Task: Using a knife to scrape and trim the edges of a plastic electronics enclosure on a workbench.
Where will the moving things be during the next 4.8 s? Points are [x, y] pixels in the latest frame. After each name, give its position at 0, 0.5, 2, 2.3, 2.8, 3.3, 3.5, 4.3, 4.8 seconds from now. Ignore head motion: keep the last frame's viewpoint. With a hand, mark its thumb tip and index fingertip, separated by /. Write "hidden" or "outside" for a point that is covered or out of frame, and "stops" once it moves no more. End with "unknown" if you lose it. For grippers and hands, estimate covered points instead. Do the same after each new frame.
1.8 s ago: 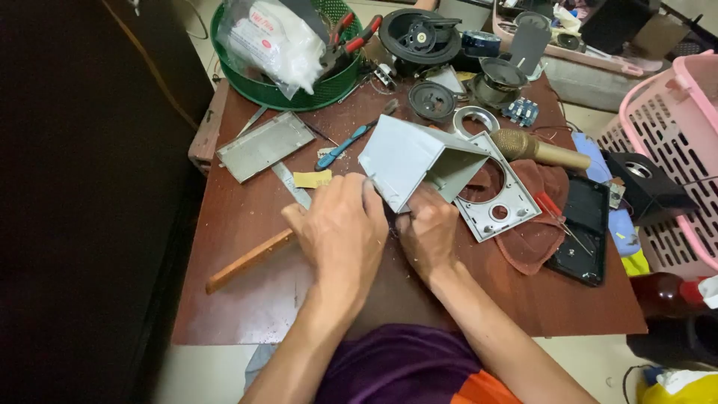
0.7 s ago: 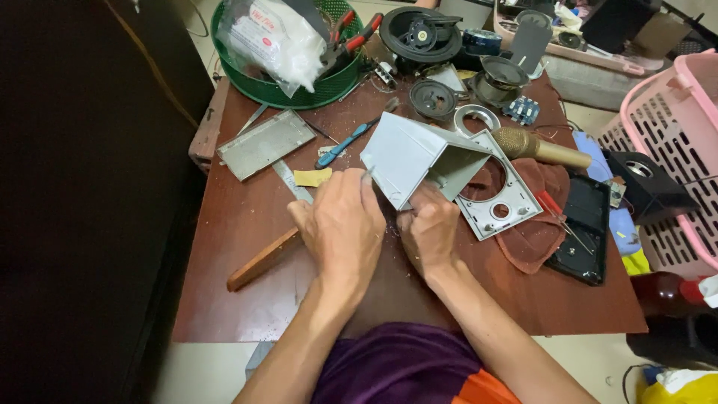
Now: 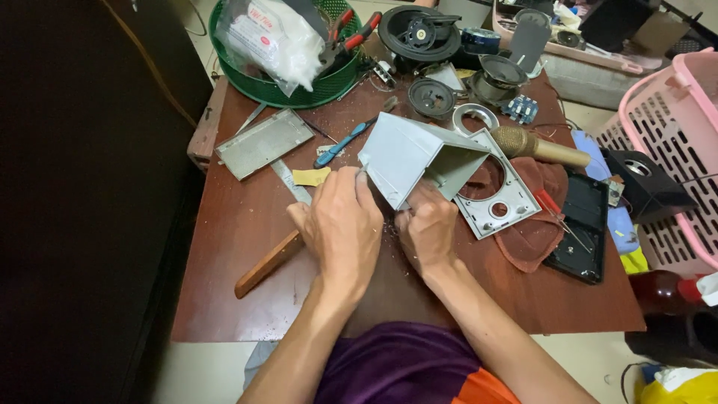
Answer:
left hand: [358, 177]/[362, 179] [350, 171]/[353, 174] [365, 177]/[365, 179] [363, 180]/[366, 183] [364, 178]/[362, 180] [374, 185]/[377, 188] [376, 188]/[381, 190] [368, 181]/[369, 183] [370, 184]/[374, 190]
right hand: [385, 212]/[399, 201] [383, 203]/[395, 196] [387, 214]/[403, 202] [387, 211]/[402, 203] [389, 209]/[401, 199] [397, 201]/[397, 193] [388, 205]/[399, 193] [398, 211]/[405, 203] [395, 209]/[409, 201]

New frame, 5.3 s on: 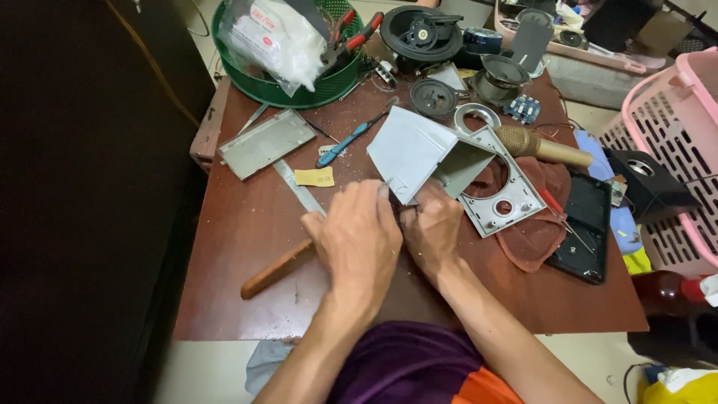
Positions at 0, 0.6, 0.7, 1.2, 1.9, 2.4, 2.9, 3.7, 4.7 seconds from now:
gray plastic speaker enclosure: [427, 154] [426, 152] [425, 155] [427, 153] [432, 144] [416, 149] [418, 148] [414, 135] [413, 133]
wooden-handled knife: [315, 240] [315, 234] [309, 227] [314, 233] [281, 238] [288, 233] stops
small yellow sandpaper piece: [314, 176] [314, 176] [314, 176] [314, 176] [321, 174] [326, 173] [355, 131] [400, 125] [404, 125]
left hand: [382, 191]/[385, 194] [378, 186]/[382, 189] [373, 179]/[373, 181] [381, 186]/[383, 190] [344, 189]/[331, 184] [323, 184]/[317, 179] [342, 141]/[348, 126] [382, 150]/[398, 134] [376, 150]/[394, 131]
right hand: [389, 214]/[400, 191] [399, 200]/[403, 198] [390, 197]/[399, 189] [392, 196]/[400, 190] [404, 169]/[420, 213] [398, 180]/[404, 214] [387, 181]/[398, 212] [395, 180]/[395, 199] [399, 182]/[396, 203]

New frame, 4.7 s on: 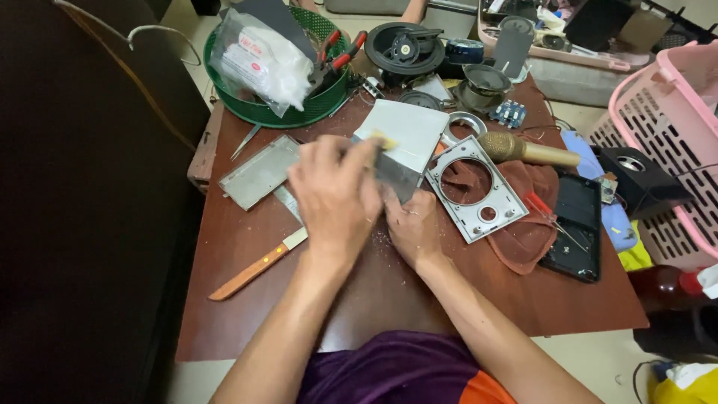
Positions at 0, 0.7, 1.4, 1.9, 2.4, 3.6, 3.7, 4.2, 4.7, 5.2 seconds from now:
gray plastic speaker enclosure: [399, 146] [403, 142] [401, 143] [399, 141] [402, 146] [406, 142] [402, 145] [388, 138] [386, 156] [392, 153]
small yellow sandpaper piece: [383, 141] [398, 149] [399, 151] [414, 161] [382, 138] [336, 164] [331, 163] [343, 156] [342, 135] [363, 147]
left hand: [361, 165]/[376, 146] [390, 173]/[403, 156] [376, 174]/[389, 156] [396, 196]/[418, 171] [368, 170]/[386, 146] [332, 177]/[346, 164] [323, 176]/[336, 162] [329, 176]/[340, 154] [323, 150]/[340, 130] [351, 166]/[365, 152]
right hand: [389, 193]/[388, 214] [387, 193]/[383, 205] [388, 200]/[383, 214] [390, 198]/[383, 200] [387, 194]/[380, 204] [373, 169]/[463, 121] [381, 177]/[458, 118] [350, 170]/[445, 117] [374, 191]/[426, 140] [376, 188]/[423, 146]

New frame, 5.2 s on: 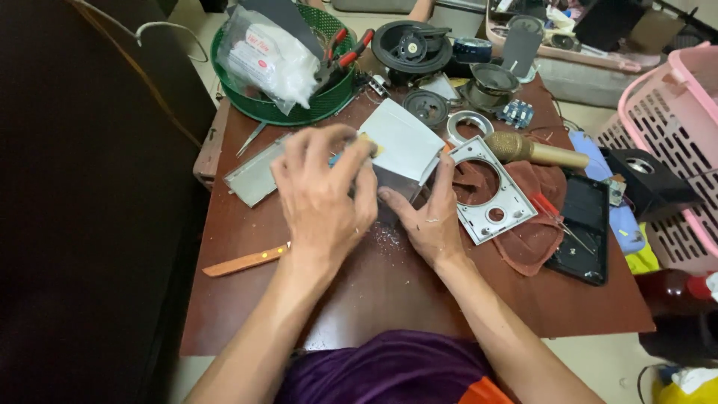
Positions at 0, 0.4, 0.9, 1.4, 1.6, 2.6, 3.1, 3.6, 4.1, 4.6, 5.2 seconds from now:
gray plastic speaker enclosure: [398, 151] [399, 152] [396, 149] [394, 147] [408, 151] [392, 150] [381, 159] [384, 154] [384, 152] [388, 152] [389, 150]
wooden-handled knife: [285, 250] [285, 250] [285, 250] [285, 250] [285, 250] [289, 262] [267, 257] [273, 246] [272, 241] [296, 255] [279, 219]
small yellow sandpaper piece: [369, 146] [366, 141] [391, 163] [402, 168] [295, 139] [287, 222] stops
left hand: [357, 164]/[372, 150] [348, 154]/[361, 142] [375, 179]/[388, 163] [397, 183]/[404, 166] [290, 159]/[297, 135] [342, 235]/[335, 233] [319, 204]/[315, 206] [332, 181]/[334, 195] [332, 176]/[331, 194] [354, 194]/[351, 209] [337, 155]/[335, 167]
right hand: [382, 187]/[430, 145] [382, 187]/[428, 148] [390, 188]/[423, 153] [395, 185]/[426, 154] [392, 182]/[448, 155] [381, 193]/[437, 144] [392, 201]/[427, 141] [403, 198]/[430, 143] [402, 199]/[432, 141] stops

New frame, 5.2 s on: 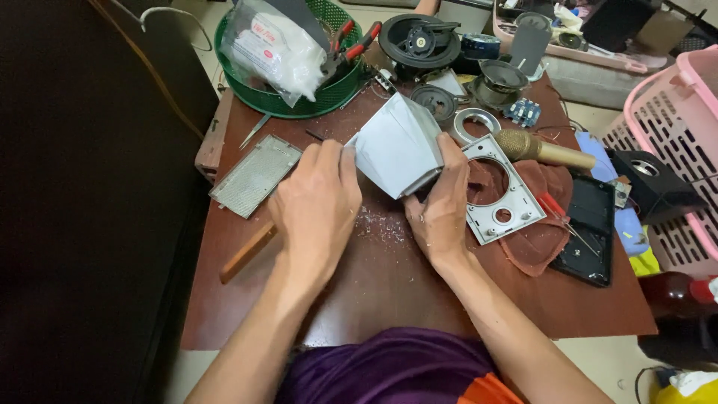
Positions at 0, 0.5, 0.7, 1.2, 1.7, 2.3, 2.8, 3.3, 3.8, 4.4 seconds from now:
wooden-handled knife: [288, 213] [312, 254] [303, 240] [309, 242] [307, 204] [338, 235] [321, 216] [341, 232] [360, 248] [289, 198]
left hand: [346, 149]/[344, 161] [387, 207]/[374, 222] [353, 179]/[359, 180] [367, 188]/[367, 187] [368, 140]/[359, 138] [408, 181]/[401, 190] [380, 151]/[376, 156] [400, 175]/[393, 174] [427, 206]/[421, 203] [360, 143]/[352, 146]
right hand: [407, 195]/[445, 138] [399, 191]/[444, 139] [403, 189]/[442, 140] [402, 195]/[439, 140] [397, 180]/[430, 139] [404, 181]/[435, 136] [404, 188]/[432, 140] [404, 177]/[434, 140] [409, 182]/[431, 137] [415, 189]/[431, 137]

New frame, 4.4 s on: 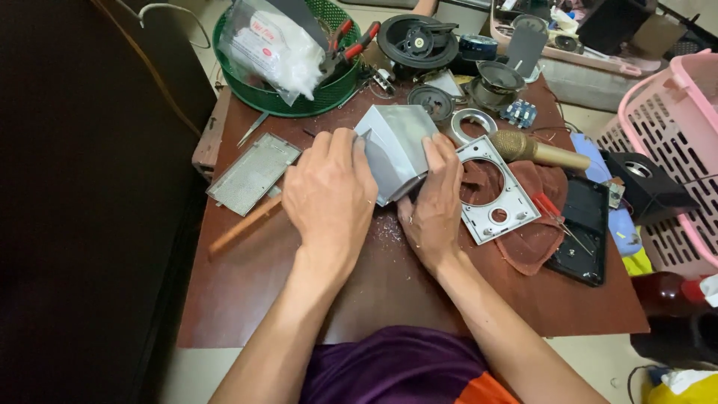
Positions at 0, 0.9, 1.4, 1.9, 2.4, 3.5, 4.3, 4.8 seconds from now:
gray plastic speaker enclosure: [396, 151] [392, 145] [393, 143] [392, 143] [394, 144] [387, 169] stops
wooden-handled knife: [288, 195] [318, 226] [316, 225] [336, 230] [320, 221] [262, 217] [261, 223] [275, 236]
left hand: [359, 142]/[351, 145] [392, 183]/[384, 183] [387, 175]/[386, 170] [407, 183]/[407, 178] [383, 169]/[383, 162] [331, 173]/[342, 164] [328, 173]/[331, 166] [335, 179]/[341, 172]
right hand: [413, 188]/[430, 137] [397, 179]/[433, 137] [400, 180]/[433, 134] [411, 176]/[433, 138] [403, 181]/[435, 136] [355, 225]/[419, 146] [354, 216]/[417, 147] [355, 213]/[419, 148]

